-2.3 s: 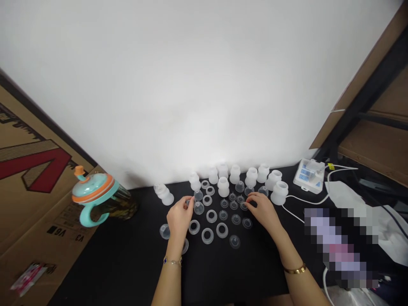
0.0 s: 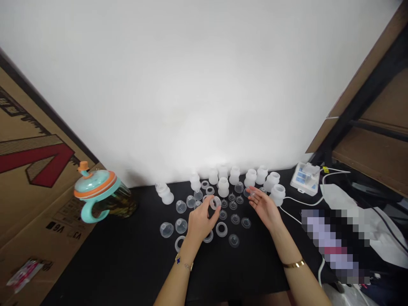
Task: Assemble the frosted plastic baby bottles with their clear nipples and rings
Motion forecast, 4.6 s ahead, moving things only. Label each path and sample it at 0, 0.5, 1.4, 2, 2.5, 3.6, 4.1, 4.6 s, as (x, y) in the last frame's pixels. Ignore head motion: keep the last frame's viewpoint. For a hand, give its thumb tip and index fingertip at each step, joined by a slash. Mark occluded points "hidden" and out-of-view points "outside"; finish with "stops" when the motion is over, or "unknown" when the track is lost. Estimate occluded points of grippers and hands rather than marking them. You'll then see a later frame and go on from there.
frosted plastic screw ring: (215, 202) (218, 202) (224, 209) stops
clear silicone nipple: (251, 192) (246, 194) (242, 202) (235, 202) (234, 199) (236, 203) (236, 205) (227, 206)
left hand: (217, 207)/(214, 197) (219, 208)/(215, 197) (219, 213)/(227, 204) (221, 214)/(225, 203) (228, 215)/(224, 201) (227, 214)/(222, 203) (219, 212)/(224, 202) (224, 214)/(225, 202)
right hand: (256, 191)/(250, 188) (247, 193)/(243, 191) (235, 202)/(238, 199) (233, 208)/(235, 199) (236, 202)/(235, 196) (239, 199)/(235, 200) (239, 199)/(237, 205) (230, 209)/(229, 203)

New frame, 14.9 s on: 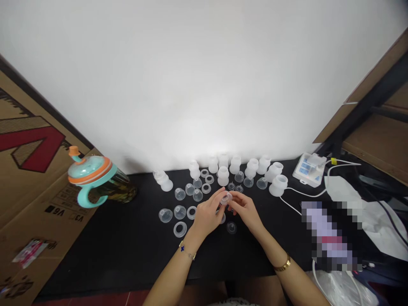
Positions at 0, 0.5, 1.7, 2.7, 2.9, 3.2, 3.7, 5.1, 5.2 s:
left hand: (222, 204)/(227, 192) (223, 202)/(224, 195) (225, 203)/(223, 202) (225, 204)/(222, 204) (225, 204)/(222, 204) (224, 200)/(223, 200) (224, 199)/(224, 200) (223, 198)/(222, 196) (223, 197)/(223, 195)

